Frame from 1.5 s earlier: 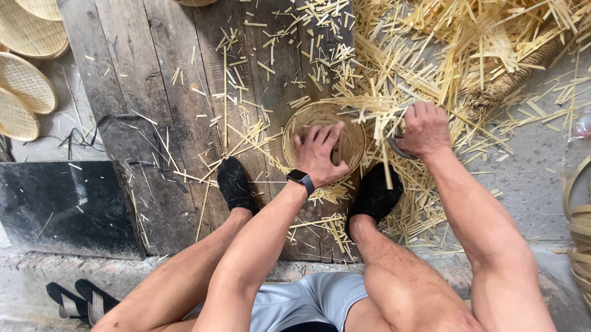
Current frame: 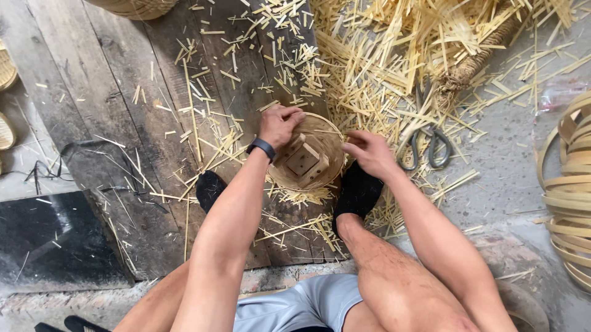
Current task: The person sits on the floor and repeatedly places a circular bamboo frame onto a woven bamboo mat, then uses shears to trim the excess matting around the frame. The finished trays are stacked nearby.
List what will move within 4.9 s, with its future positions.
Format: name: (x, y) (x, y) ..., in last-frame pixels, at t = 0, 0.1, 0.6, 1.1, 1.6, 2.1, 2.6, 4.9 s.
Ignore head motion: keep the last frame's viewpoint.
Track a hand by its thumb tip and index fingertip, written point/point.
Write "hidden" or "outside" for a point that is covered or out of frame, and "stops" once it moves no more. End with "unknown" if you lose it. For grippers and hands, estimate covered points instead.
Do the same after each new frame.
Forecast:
round wooden mold with block handle: (306, 155) (306, 155) (303, 154) (303, 158) (301, 145) (299, 142) (327, 138) (419, 157)
round woven bamboo tray: (306, 151) (306, 150) (304, 151) (304, 155) (303, 142) (302, 137) (306, 131) hidden
left hand: (303, 115)/(298, 110) (305, 115)/(301, 110) (270, 121)/(266, 119) (266, 142)/(261, 140) (281, 170)/(285, 167) (289, 173)/(281, 163) (293, 163)/(283, 142) outside
right hand: (348, 147)/(352, 136) (338, 139)/(340, 132) (337, 151)/(342, 146) (337, 155)/(337, 155) (330, 163)/(330, 167) (326, 166)/(325, 166) (313, 165)/(333, 134) (412, 158)/(454, 152)

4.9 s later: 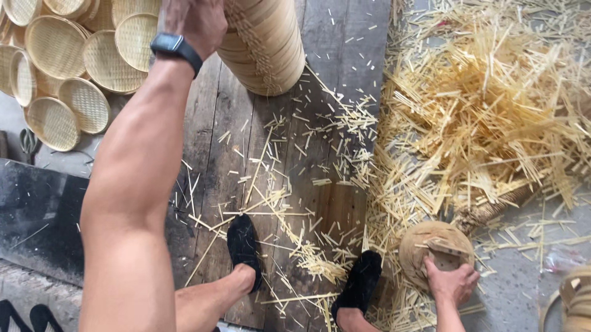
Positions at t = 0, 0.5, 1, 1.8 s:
round wooden mold with block handle: (437, 256) (436, 249) (418, 233) hidden
left hand: (211, 0)/(216, 6) (215, 5)/(225, 13) (288, 114)/(236, 102) (286, 114)/(248, 116)
right hand: (427, 259)/(465, 268) (426, 255)/(474, 263) (362, 138)/(374, 124) (331, 120)/(341, 99)

